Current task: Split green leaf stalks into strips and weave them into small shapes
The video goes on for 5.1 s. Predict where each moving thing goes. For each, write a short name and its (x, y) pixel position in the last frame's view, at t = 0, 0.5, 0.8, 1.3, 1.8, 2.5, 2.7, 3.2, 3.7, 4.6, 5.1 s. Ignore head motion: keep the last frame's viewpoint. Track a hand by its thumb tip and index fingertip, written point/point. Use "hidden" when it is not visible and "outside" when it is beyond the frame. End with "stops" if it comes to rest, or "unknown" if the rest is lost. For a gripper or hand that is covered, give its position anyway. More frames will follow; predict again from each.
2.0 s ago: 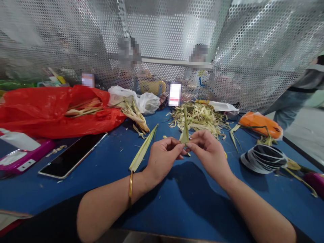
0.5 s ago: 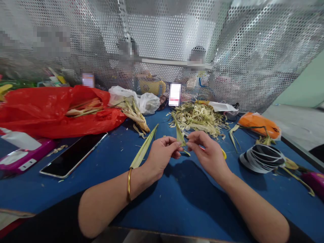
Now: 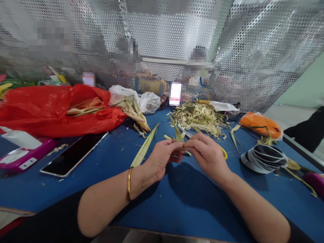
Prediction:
left hand: (186, 144)/(183, 149) (186, 145)/(185, 151) (186, 147)/(187, 151) (185, 144)/(183, 150) (186, 146)/(183, 150) (185, 147)/(187, 154) (186, 148)/(187, 156) (187, 145)/(185, 153) (185, 145)/(183, 149) stops
right hand: (189, 146)/(183, 149) (189, 146)/(188, 150) (191, 147)/(191, 149) (189, 146)/(186, 148) (188, 146)/(186, 149) (190, 146)/(191, 150) (191, 146)/(192, 151) (188, 147)/(189, 148) (191, 145)/(186, 148) (190, 146)/(190, 151) (187, 145)/(190, 145)

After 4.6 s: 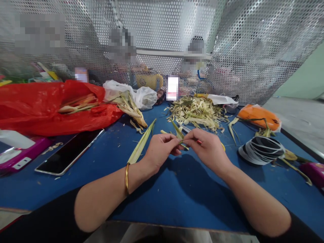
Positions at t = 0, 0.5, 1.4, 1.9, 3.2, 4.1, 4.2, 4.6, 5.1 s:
right hand: (187, 140)/(187, 145) (184, 139)/(187, 140) (186, 140)/(186, 145) (184, 138)/(187, 146) (183, 139)/(186, 139) (186, 139)/(185, 144) (186, 139)/(186, 144) (186, 139)/(188, 137) (185, 139)/(183, 141)

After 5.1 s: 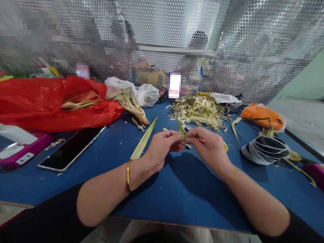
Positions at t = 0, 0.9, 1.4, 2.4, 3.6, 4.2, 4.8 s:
folded green leaf piece: (182, 132) (183, 132) (184, 132) (188, 133) (184, 107) (172, 104) (174, 114)
red and yellow scissors: (201, 138) (201, 138) (201, 138) (201, 138) (208, 129) (203, 136) (198, 137)
left hand: (184, 136)/(183, 139) (185, 137)/(183, 139) (186, 139)/(185, 141) (187, 138)/(184, 138) (182, 110)/(179, 113) (171, 107)/(169, 109) (176, 114)/(177, 116)
right hand: (188, 138)/(186, 140) (189, 137)/(189, 141) (189, 136)/(192, 137) (185, 137)/(190, 138) (206, 137)/(200, 120) (194, 143)/(193, 130) (191, 144)/(188, 131)

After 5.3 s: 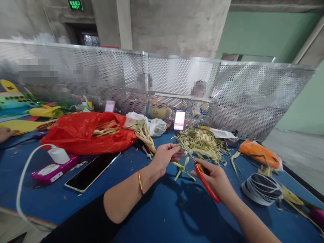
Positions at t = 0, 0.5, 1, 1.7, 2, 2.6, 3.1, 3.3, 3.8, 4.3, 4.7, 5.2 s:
folded green leaf piece: (181, 146) (179, 145) (178, 146) (179, 149) (182, 148) (194, 160) (195, 166) (196, 167) (194, 169) (196, 166) (192, 162) (188, 162)
red and yellow scissors: (198, 168) (200, 167) (200, 169) (202, 165) (207, 166) (215, 178) (215, 178) (215, 178) (215, 178) (215, 178) (210, 176) (207, 174)
left hand: (180, 147)/(180, 149) (180, 146)/(179, 146) (181, 150)/(180, 151) (181, 148)/(179, 149) (183, 146)/(181, 148) (197, 162)/(195, 161) (197, 166)/(196, 167) (197, 165)/(197, 167) (197, 166)/(196, 169) (197, 166)/(196, 166) (193, 163)/(191, 162) (192, 165)/(189, 167)
right hand: (192, 172)/(191, 162) (193, 175)/(193, 159) (194, 177)/(191, 163) (197, 168)/(195, 159) (207, 168)/(207, 163) (194, 168)/(196, 163) (193, 169)/(197, 169) (195, 167)/(198, 168) (195, 171)/(195, 173) (195, 169)/(195, 171) (196, 167)/(195, 167) (214, 189)/(213, 184)

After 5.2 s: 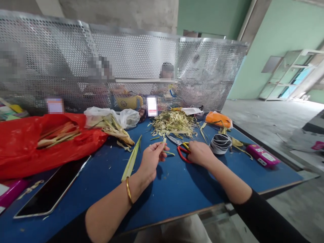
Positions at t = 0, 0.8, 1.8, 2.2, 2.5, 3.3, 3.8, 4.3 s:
folded green leaf piece: (165, 142) (167, 149) (176, 164) (169, 156) stops
red and yellow scissors: (183, 146) (178, 158) (178, 158) (178, 158) (179, 158) (216, 184) (201, 167) (197, 156)
thin white thread: hidden (188, 146) (198, 152) (188, 148) (188, 147) (182, 147) (175, 155) hidden
left hand: (168, 143)/(167, 145) (170, 147)/(170, 150) (181, 160)/(180, 166) (170, 153)/(171, 156) (169, 152)/(170, 154) (167, 149)/(167, 152) (170, 153)/(169, 156) (172, 150)/(171, 154)
right hand: (190, 156)/(189, 153) (193, 146)/(194, 148) (171, 183)/(166, 186) (189, 170)/(187, 165) (184, 170)/(182, 162) (225, 184)/(212, 185) (194, 164)/(194, 166) (196, 157)/(197, 155)

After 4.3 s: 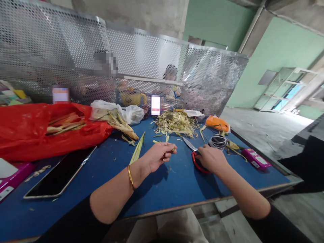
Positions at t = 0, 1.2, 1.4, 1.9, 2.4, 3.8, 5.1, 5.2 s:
folded green leaf piece: (174, 149) (172, 140) (169, 137) (178, 132) (169, 140) (176, 137) (169, 137) (167, 138)
left hand: (178, 146)/(176, 150) (173, 139)/(174, 140) (173, 137)/(172, 137) (162, 136)/(163, 134) (167, 141)/(165, 142) (172, 139)/(173, 137) (168, 139)/(170, 138) (167, 139)/(169, 139)
right hand: (197, 154)/(198, 153) (179, 143)/(177, 143) (168, 140)/(167, 142) (178, 131)/(179, 133) (169, 142)/(171, 144) (177, 133)/(176, 135) (174, 140)/(169, 138) (171, 143)/(167, 143)

